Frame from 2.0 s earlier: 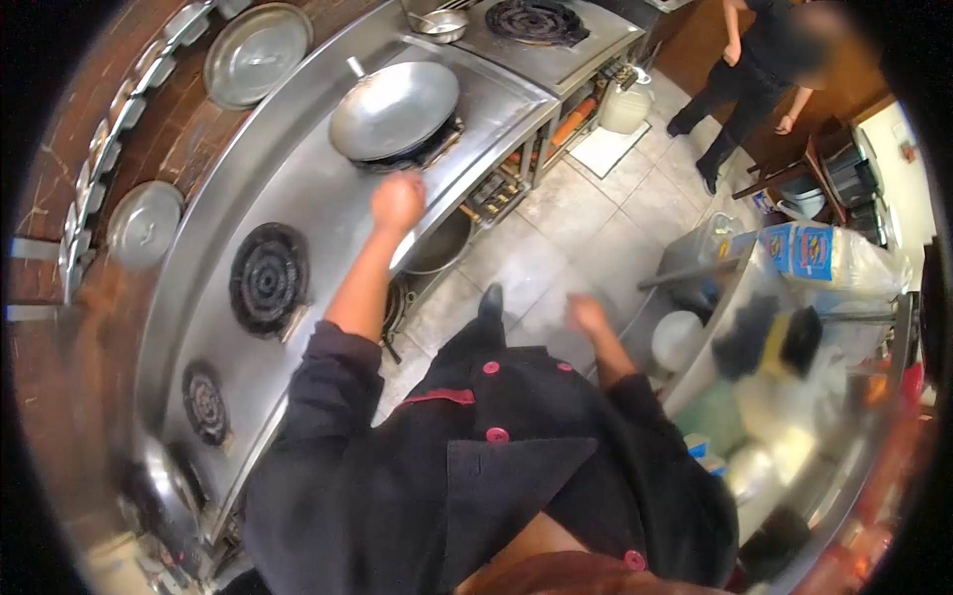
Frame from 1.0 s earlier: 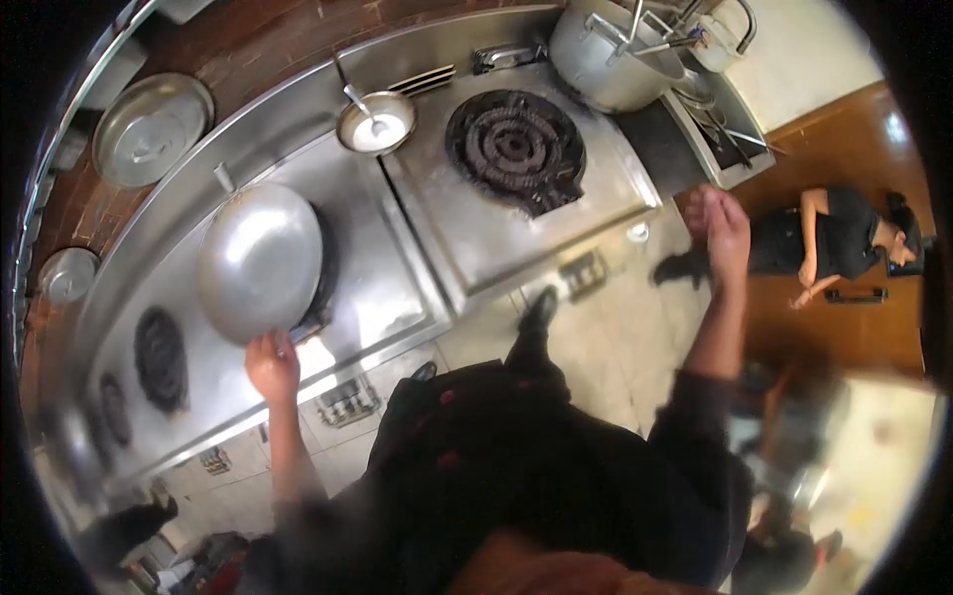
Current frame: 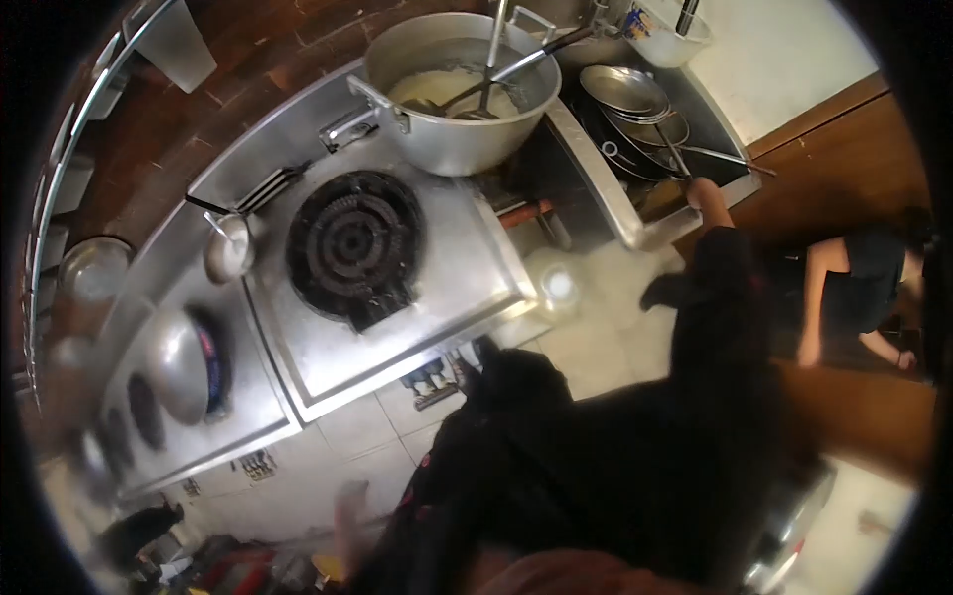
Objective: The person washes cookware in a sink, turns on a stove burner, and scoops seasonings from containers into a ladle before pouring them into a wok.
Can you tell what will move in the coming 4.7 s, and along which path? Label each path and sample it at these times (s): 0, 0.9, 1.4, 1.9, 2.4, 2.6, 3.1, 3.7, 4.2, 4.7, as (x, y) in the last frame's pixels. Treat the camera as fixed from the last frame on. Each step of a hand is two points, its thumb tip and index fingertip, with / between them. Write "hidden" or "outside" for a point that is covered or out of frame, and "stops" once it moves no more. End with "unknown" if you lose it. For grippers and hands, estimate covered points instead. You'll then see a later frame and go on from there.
long steel ladle with wooden handle: (670, 150) (700, 157) (709, 141) (699, 118) (706, 111) (694, 117) (694, 113) (705, 104) (718, 133) (711, 105)
left hand: (364, 483)/(361, 487) (660, 47)/(640, 33) (679, 60)/(668, 54) (654, 61)/(642, 63) (661, 64)/(655, 71) (649, 78)/(644, 83) (648, 75)/(648, 81) (645, 43)/(635, 31) (639, 32)/(628, 29) (667, 161)/(658, 150)
right hand: (689, 186)/(694, 180) (698, 174)/(700, 178) (747, 190)/(743, 189) (741, 164)/(743, 166) (744, 152)/(737, 154) (747, 152)/(739, 154) (736, 136)/(729, 136) (743, 152)/(735, 149) (749, 200)/(744, 194) (752, 205)/(749, 185)

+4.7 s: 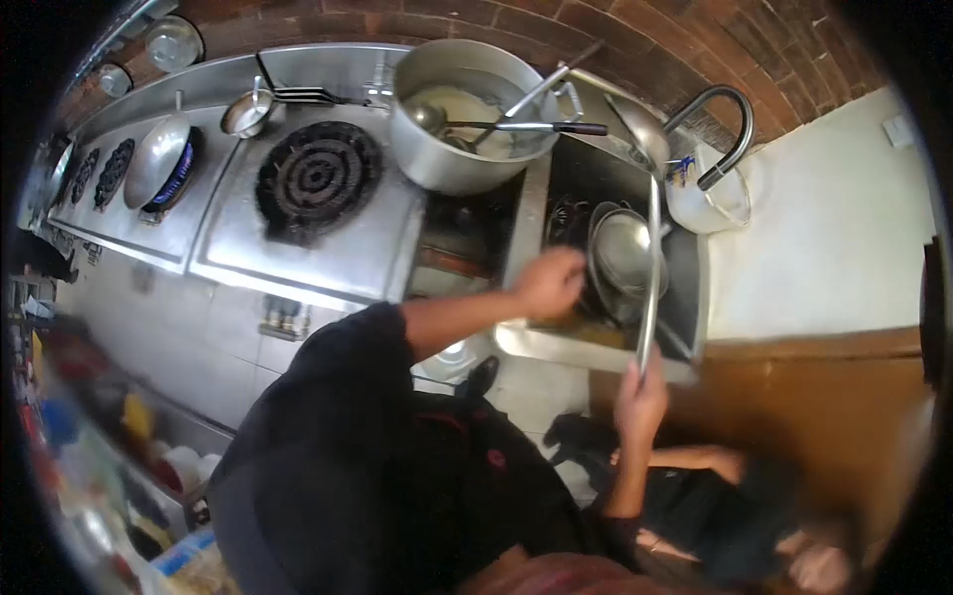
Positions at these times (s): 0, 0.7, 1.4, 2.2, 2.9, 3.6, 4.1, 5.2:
long steel ladle with wooden handle: (654, 245) (438, 144) (449, 132) (201, 155) (135, 179) (127, 174) (196, 138) (378, 110)
left hand: (575, 275)/(576, 261) (238, 434)/(236, 432) (247, 459)/(245, 454) (237, 458)/(241, 465) (160, 433)/(167, 440) (155, 405)/(155, 399) (153, 367)/(154, 364) (167, 370)/(169, 370)
right hand: (632, 366)/(647, 348) (458, 175)/(460, 183) (493, 141)/(496, 155) (224, 60)/(221, 79) (148, 179)/(151, 187) (136, 214)/(141, 192) (181, 196)/(211, 173) (400, 109)/(402, 117)

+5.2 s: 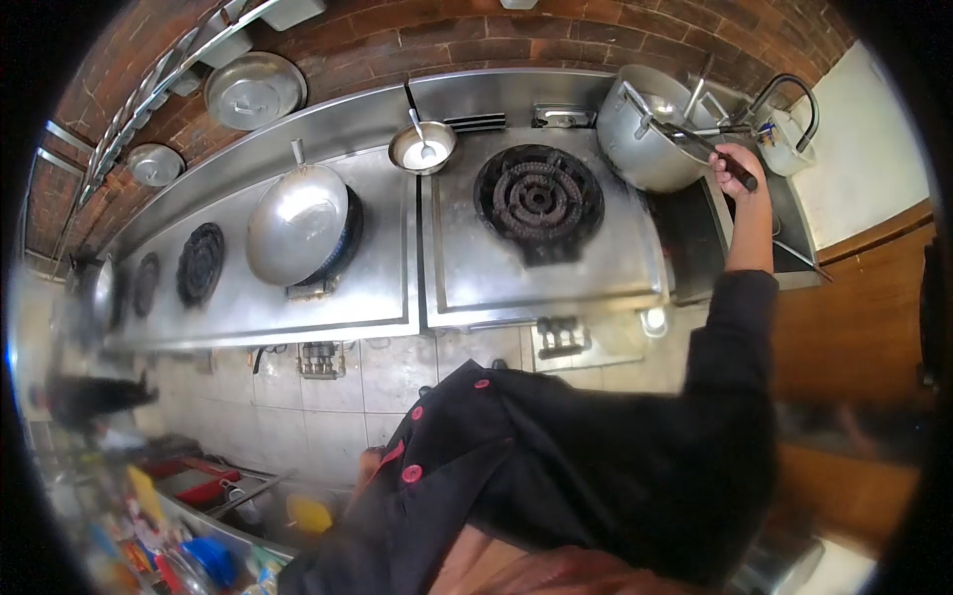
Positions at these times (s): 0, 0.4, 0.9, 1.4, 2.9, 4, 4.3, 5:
long steel ladle with wooden handle: (692, 141) (715, 125) (551, 115) (330, 235) (687, 138) (700, 109) (589, 88) (315, 249)
left hand: (388, 450)/(387, 449) (378, 448)/(375, 444) (361, 455)/(362, 455) (351, 464)/(350, 461) (393, 440)/(388, 434) (388, 449)/(384, 444) (368, 437)/(373, 443) (291, 290)/(292, 284)
right hand: (718, 144)/(720, 150) (742, 127)/(744, 136) (620, 117)/(617, 127) (364, 241)/(365, 231) (693, 154)/(696, 158) (735, 117)/(736, 131) (661, 101)/(655, 116) (332, 264)/(345, 244)

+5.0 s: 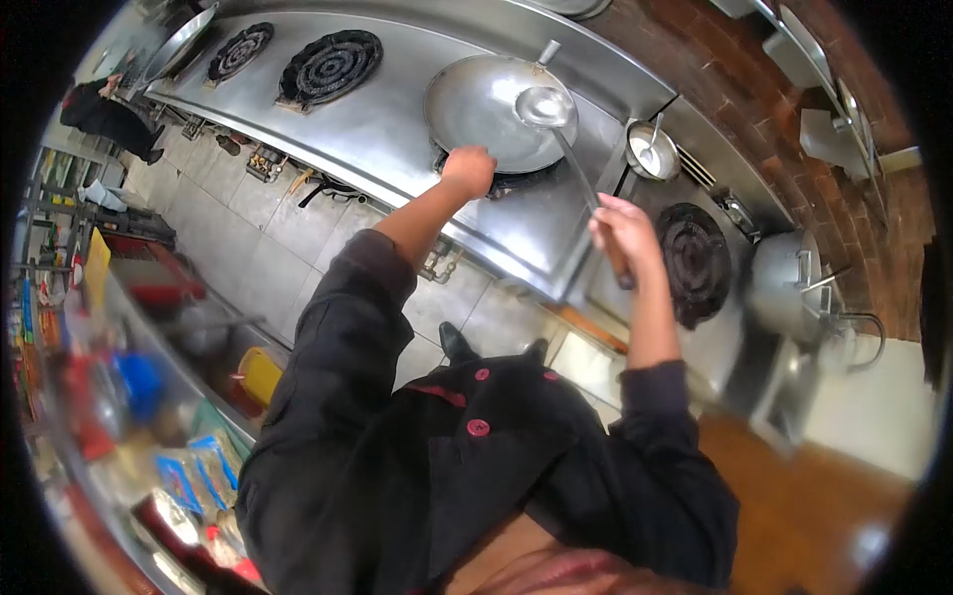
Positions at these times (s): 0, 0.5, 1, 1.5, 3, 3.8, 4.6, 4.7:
long steel ladle with wooden handle: (578, 176) (732, 201) (818, 327) (811, 313) (603, 178) (529, 107) (325, 54) (332, 29)
left hand: (482, 175)/(483, 169) (489, 171)/(487, 169) (456, 250)/(440, 244) (436, 356)/(423, 358) (396, 307)/(391, 305) (477, 203)/(476, 179) (282, 72)/(278, 71) (280, 48)/(278, 45)
right hand: (600, 210)/(602, 195) (708, 291)/(729, 266) (808, 347)/(804, 348) (817, 327)/(816, 331) (635, 223)/(629, 205) (510, 182)/(513, 166) unknown

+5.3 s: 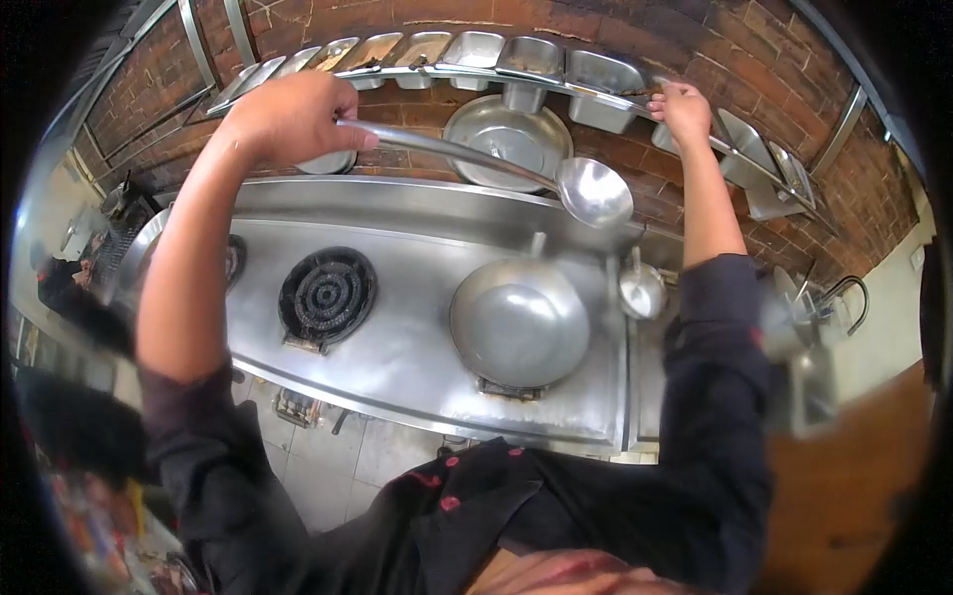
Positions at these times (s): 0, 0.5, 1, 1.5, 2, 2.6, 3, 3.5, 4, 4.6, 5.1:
long steel ladle with wooden handle: (491, 161) (490, 111) (497, 84) (486, 93) (480, 103) (498, 92) (518, 98) (539, 104) (564, 102) (551, 111) (551, 110)
small long-handled sauce spoon: (637, 94) (641, 103) (646, 113) (635, 87) (630, 98) (647, 136) (708, 112) (700, 122) (693, 148) (699, 120) (709, 125)
left hand: (363, 141)/(332, 126) (377, 79)/(342, 68) (383, 52)/(327, 57) (359, 62)/(317, 69) (360, 70)/(321, 75) (372, 60)/(331, 60) (387, 63)/(346, 61) (416, 62)/(374, 62) (442, 53)/(391, 52) (432, 68)/(382, 64) (431, 66)/(386, 61)
right hand: (665, 82)/(663, 85) (668, 99)/(662, 99) (706, 134)/(699, 133) (673, 79)/(666, 81) (668, 94)/(662, 95) (695, 158)/(688, 149) (745, 113)/(739, 110) (739, 128)/(736, 124) (743, 173)/(733, 166) (723, 112)/(720, 114) (754, 142)/(752, 138)

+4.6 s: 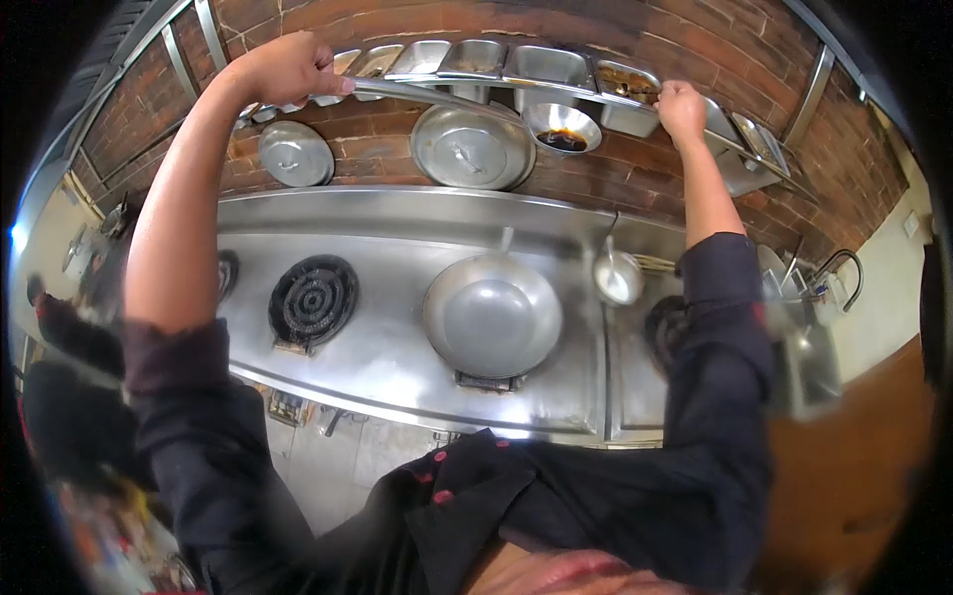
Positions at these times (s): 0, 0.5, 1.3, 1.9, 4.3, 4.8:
long steel ladle with wooden handle: (462, 103) (461, 102) (427, 105) (401, 112) hidden (367, 121)
small long-handled sauce spoon: (643, 95) (653, 98) (596, 106) (576, 88) hidden (564, 76)
left hand: (350, 84)/(312, 87) (350, 82)/(315, 84) (320, 99)/(293, 91) (296, 108)/(265, 113) unknown
right hand: (666, 83)/(665, 86) (702, 109)/(700, 105) (652, 128)/(645, 120) (608, 76)/(600, 76) unknown

